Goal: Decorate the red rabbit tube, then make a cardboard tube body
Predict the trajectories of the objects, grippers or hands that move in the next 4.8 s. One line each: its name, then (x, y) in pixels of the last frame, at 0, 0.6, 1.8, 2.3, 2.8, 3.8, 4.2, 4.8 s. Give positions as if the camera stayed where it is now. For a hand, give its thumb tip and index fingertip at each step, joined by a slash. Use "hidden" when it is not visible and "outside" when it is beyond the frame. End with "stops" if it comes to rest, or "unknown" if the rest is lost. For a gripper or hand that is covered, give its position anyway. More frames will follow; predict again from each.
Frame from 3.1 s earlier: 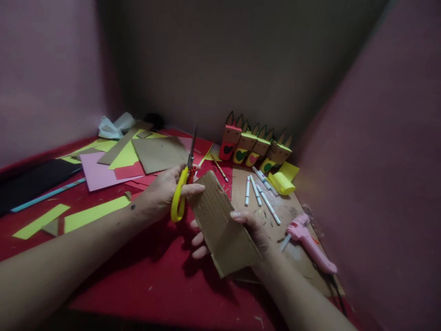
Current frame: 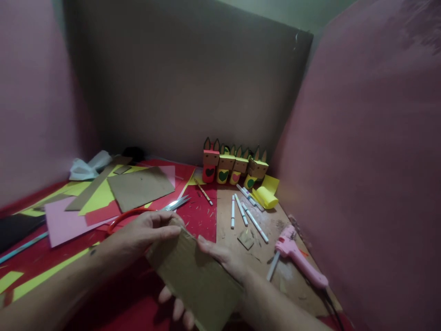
rectangular brown cardboard piece: (194, 276) (206, 229) (210, 227) (207, 229) (206, 226) (210, 223) stops
left hand: (183, 229)/(183, 229) (187, 224)/(189, 221) (193, 270)/(207, 242) (190, 275)/(206, 247) (189, 281)/(206, 241) (191, 265)/(199, 247) (189, 262)/(188, 258) (187, 255)/(174, 269)
right hand: (198, 239)/(170, 256) (188, 258)/(191, 234) (186, 259)/(199, 226) (186, 259)/(197, 230) (190, 252)/(196, 226) (195, 243)/(198, 224) (196, 243)/(198, 227) (194, 247)/(205, 214)

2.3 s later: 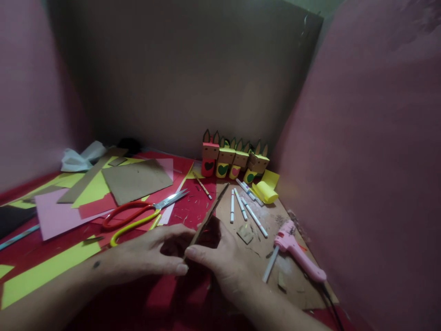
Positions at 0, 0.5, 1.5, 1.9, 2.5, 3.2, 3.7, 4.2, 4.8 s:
rectangular brown cardboard piece: (206, 223) (206, 220) (210, 217) (211, 218) (211, 216) (209, 215) (211, 218) (210, 219) (208, 222)
left hand: (189, 269)/(205, 242) (187, 275)/(205, 236) (190, 259)/(198, 242) (188, 257)/(187, 252) (185, 249)/(172, 263) (186, 251)/(177, 267) (189, 259)/(178, 272) (189, 252)/(183, 263) (181, 255)/(185, 262)
right hand: (185, 254)/(197, 224) (189, 247)/(195, 220) (194, 237)/(197, 217) (195, 237)/(198, 220) (193, 241)/(204, 208) (188, 247)/(197, 219) (194, 254)/(192, 231) (196, 246)/(197, 227) (195, 249)/(195, 231)

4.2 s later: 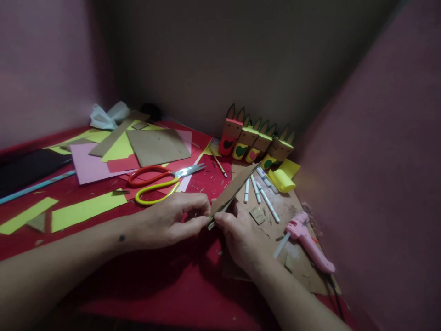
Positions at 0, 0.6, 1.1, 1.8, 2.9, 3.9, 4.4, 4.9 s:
left hand: (208, 219)/(202, 226) (201, 219)/(203, 226) (207, 226)/(215, 223) (207, 228)/(216, 230) (208, 210)/(217, 218) (204, 213)/(216, 214) (195, 215)/(212, 210) (202, 217)/(213, 212)
right hand: (215, 214)/(216, 198) (214, 217)/(215, 200) (215, 224)/(215, 228) (214, 228)/(215, 215) (208, 223)/(209, 222) (204, 218)/(203, 202) (204, 213)/(203, 195) (205, 217)/(198, 201)

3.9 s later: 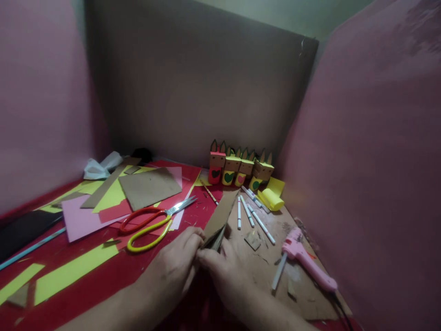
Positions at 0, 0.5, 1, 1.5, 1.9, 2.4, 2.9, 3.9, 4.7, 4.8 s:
rectangular brown cardboard piece: (220, 220) (217, 220) (214, 221) (205, 211) (201, 222) (205, 225) (194, 229) (198, 226) (196, 226) (196, 229)
left hand: (198, 249)/(209, 248) (189, 254)/(204, 245) (196, 254)/(206, 247) (190, 219)/(187, 217) (194, 225)/(190, 232) (197, 226)/(192, 233) (190, 228)/(180, 238) (193, 220)/(191, 238) (198, 245)/(193, 254) (199, 248)/(193, 257)
right hand: (198, 255)/(196, 238) (196, 250)/(194, 230) (198, 253)/(191, 237) (216, 231)/(208, 220) (212, 238)/(206, 224) (211, 244)/(204, 224) (207, 253)/(195, 253) (219, 242)/(207, 243) (216, 250)/(202, 247) (212, 261)/(200, 250)

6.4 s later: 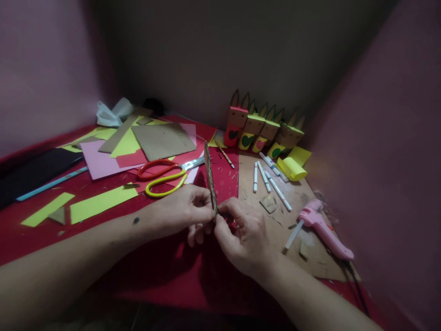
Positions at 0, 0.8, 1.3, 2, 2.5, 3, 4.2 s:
rectangular brown cardboard piece: (211, 180) (203, 154) (222, 151) (215, 172) (222, 162) (225, 167) (228, 165)
left hand: (216, 222)/(212, 219) (216, 209)/(214, 213) (214, 204)/(212, 211) (217, 208)/(216, 217) (213, 211)/(208, 218) (219, 203)/(211, 202) (208, 186)/(216, 183)
right hand: (220, 217)/(214, 223) (224, 209)/(213, 203) (224, 205)/(217, 208) (214, 207)/(221, 208) (217, 211)/(223, 216) (219, 198)/(228, 206) (201, 211)/(210, 201)

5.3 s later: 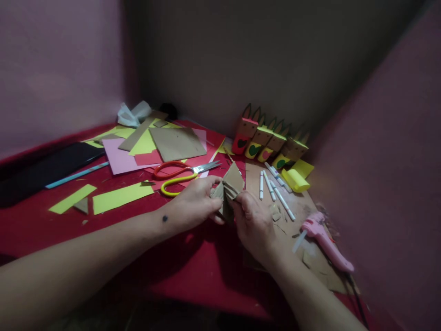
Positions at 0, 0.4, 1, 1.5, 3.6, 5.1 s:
rectangular brown cardboard piece: (231, 188) (232, 180) (235, 182) (236, 191) (222, 198) (237, 232)
left hand: (229, 205)/(235, 191) (222, 205)/(236, 184) (230, 194)/(233, 194) (228, 196)/(238, 195) unknown
right hand: (237, 202)/(233, 212) (231, 209)/(225, 220) (232, 200)/(229, 187) (233, 207)/(233, 195) (226, 227)/(224, 213) unknown

